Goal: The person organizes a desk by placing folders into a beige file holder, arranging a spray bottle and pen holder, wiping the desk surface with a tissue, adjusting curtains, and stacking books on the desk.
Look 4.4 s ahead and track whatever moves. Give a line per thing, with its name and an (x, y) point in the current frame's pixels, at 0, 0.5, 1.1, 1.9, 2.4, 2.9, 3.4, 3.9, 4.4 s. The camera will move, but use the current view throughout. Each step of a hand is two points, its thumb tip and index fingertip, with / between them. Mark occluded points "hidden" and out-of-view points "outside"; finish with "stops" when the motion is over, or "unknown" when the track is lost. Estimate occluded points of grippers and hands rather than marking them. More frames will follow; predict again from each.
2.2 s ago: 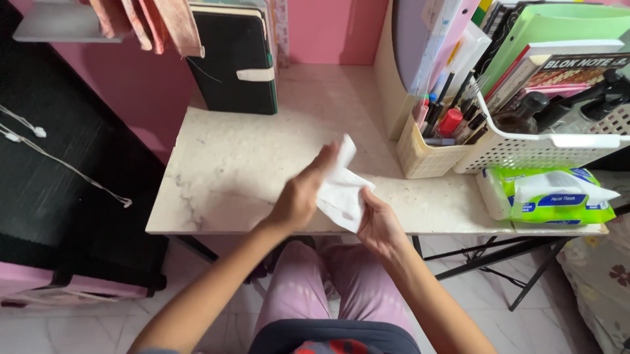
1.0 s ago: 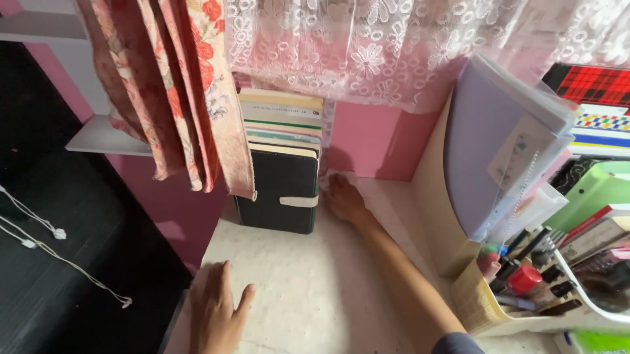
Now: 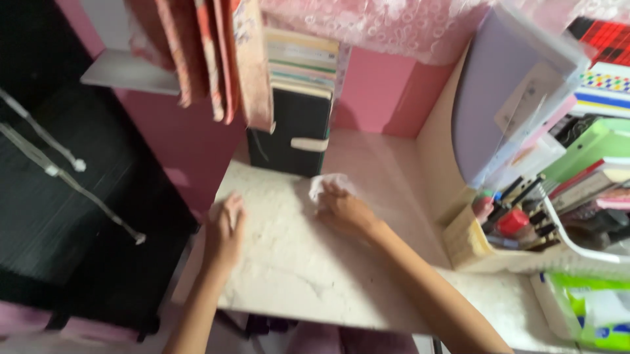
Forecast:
white tissue: (328, 186) (242, 173) outside (503, 306) stops
left hand: (243, 211)/(237, 197) (166, 249)/(172, 229) (157, 262)/(171, 241) (396, 268)/(415, 264) (308, 269)/(339, 234) (350, 161)/(352, 143) (346, 36)/(321, 37) outside outside
right hand: (316, 211)/(315, 192) (239, 198)/(243, 181) outside (456, 322)/(464, 288) (392, 285)/(404, 248) (357, 178)/(356, 147) (367, 53)/(364, 39) (326, 14)/(333, 2) outside

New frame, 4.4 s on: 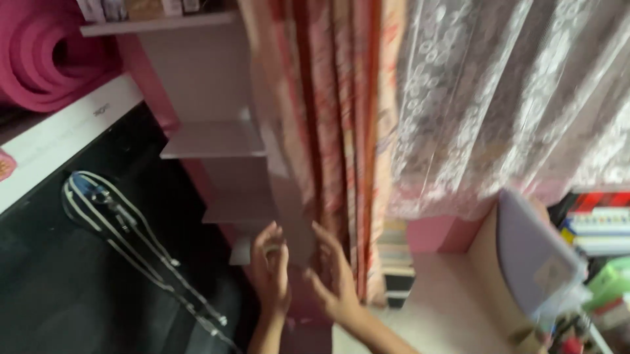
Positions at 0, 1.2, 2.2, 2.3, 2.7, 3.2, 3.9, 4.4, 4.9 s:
orange floral curtain: (325, 148) (317, 158) (509, 196) (544, 190) (556, 173) (533, 150) (509, 172) (505, 219) (505, 219)
left hand: (282, 248)/(273, 228) (292, 142)/(258, 114) (405, 149)/(379, 99) (425, 148)/(398, 99) (507, 147)/(477, 100) (510, 145)/(482, 108) (432, 217)/(412, 192) (347, 254)/(333, 227) (344, 254)/(332, 227)
right hand: (308, 272)/(317, 232) (273, 92)/(362, 52) (601, 34)/(593, 38) outside outside (535, 105)/(595, 60) (437, 230)/(504, 218) (365, 257)/(390, 234) (355, 255)/(378, 229)

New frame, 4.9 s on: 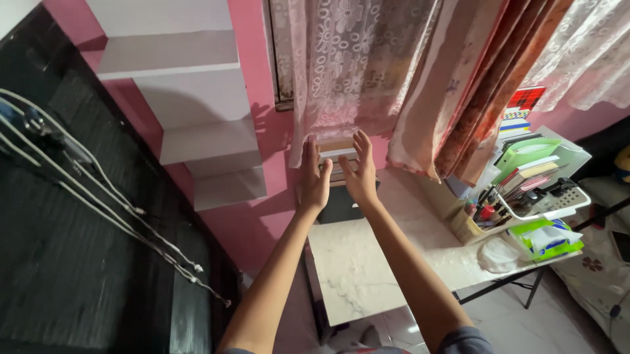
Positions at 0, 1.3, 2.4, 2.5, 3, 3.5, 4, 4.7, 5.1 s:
orange floral curtain: (468, 88) (533, 4) outside outside outside outside outside outside outside
left hand: (331, 160)/(313, 139) (501, 35)/(505, 11) outside outside outside outside outside outside outside
right hand: (341, 158)/(361, 130) (482, 47)/(513, 24) outside outside outside outside outside outside outside

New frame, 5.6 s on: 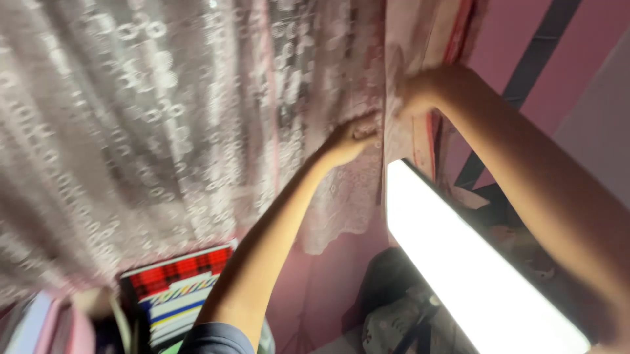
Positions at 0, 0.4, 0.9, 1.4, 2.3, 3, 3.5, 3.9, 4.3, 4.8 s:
orange floral curtain: (418, 88) (348, 156) stops
left hand: (383, 137)/(385, 111) (334, 179)/(335, 164) (282, 237)/(281, 192) (10, 300)/(18, 256) outside outside outside outside outside outside
right hand: (399, 120)/(409, 91) (356, 208)/(349, 147) (294, 260)/(284, 212) (22, 339)/(20, 266) outside outside outside outside outside outside

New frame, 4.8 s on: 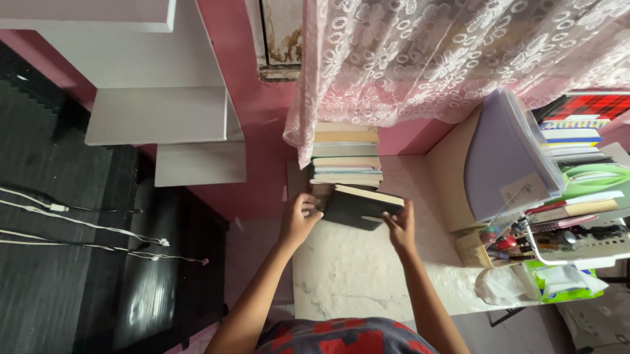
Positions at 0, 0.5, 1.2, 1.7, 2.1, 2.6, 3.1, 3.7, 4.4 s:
black notebook with strap: (359, 207) (422, 204) (424, 151) (431, 140) stops
cream Tuesdays with Morrie book: (343, 183) (343, 183) (343, 183) (343, 183) (343, 183) (371, 202) (429, 172) (413, 154) (436, 149)
left hand: (322, 215)/(314, 200) (409, 218)/(397, 177) (410, 152)/(404, 124) (346, 165)/(348, 154) (320, 200)/(303, 174) (341, 211)/(333, 212) (418, 199)/(393, 160) (403, 178)/(384, 146) (323, 196)/(305, 185)
right hand: (384, 214)/(399, 195) (442, 199)/(458, 183) (436, 139)/(449, 137) (430, 141)/(453, 126) (364, 199)/(398, 165) (378, 201)/(391, 193) (426, 173)/(440, 172) (407, 155)/(425, 148) (360, 199)/(378, 184)

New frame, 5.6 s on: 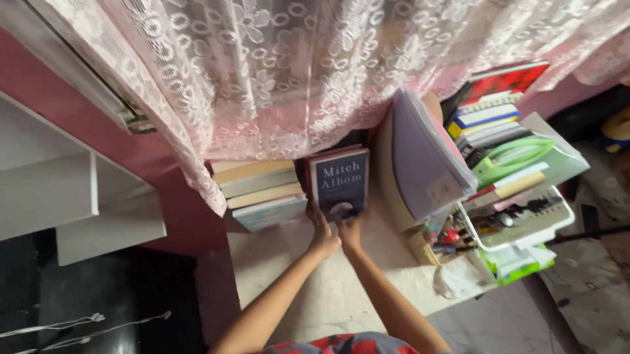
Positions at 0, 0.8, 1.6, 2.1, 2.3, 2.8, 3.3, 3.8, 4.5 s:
navy Mitch Albom book: (341, 185) (339, 169) (339, 169) (339, 169) (339, 169) hidden hidden hidden hidden
pastel blue and pink book: (271, 212) (271, 212) (333, 210) (342, 185) (340, 184) stops
pink lace curtain: (315, 69) (315, 69) (315, 69) (315, 69) (315, 69) (315, 69) (301, 60) (298, 59) (293, 75)
left hand: (340, 243)/(313, 205) (315, 247)/(317, 235) (317, 235)/(298, 210) (347, 219)/(319, 186) (344, 216)/(317, 184) (279, 223)/(273, 202) (212, 172)/(206, 154) (209, 151)/(209, 148) (205, 159)/(211, 161)
right hand: (335, 218)/(371, 202) (336, 200)/(349, 189) (355, 203)/(363, 189) (358, 178)/(370, 167) (349, 181)/(374, 167) (316, 189)/(315, 179) (264, 176)/(257, 141) (229, 217)/(221, 159) (219, 245)/(218, 177)

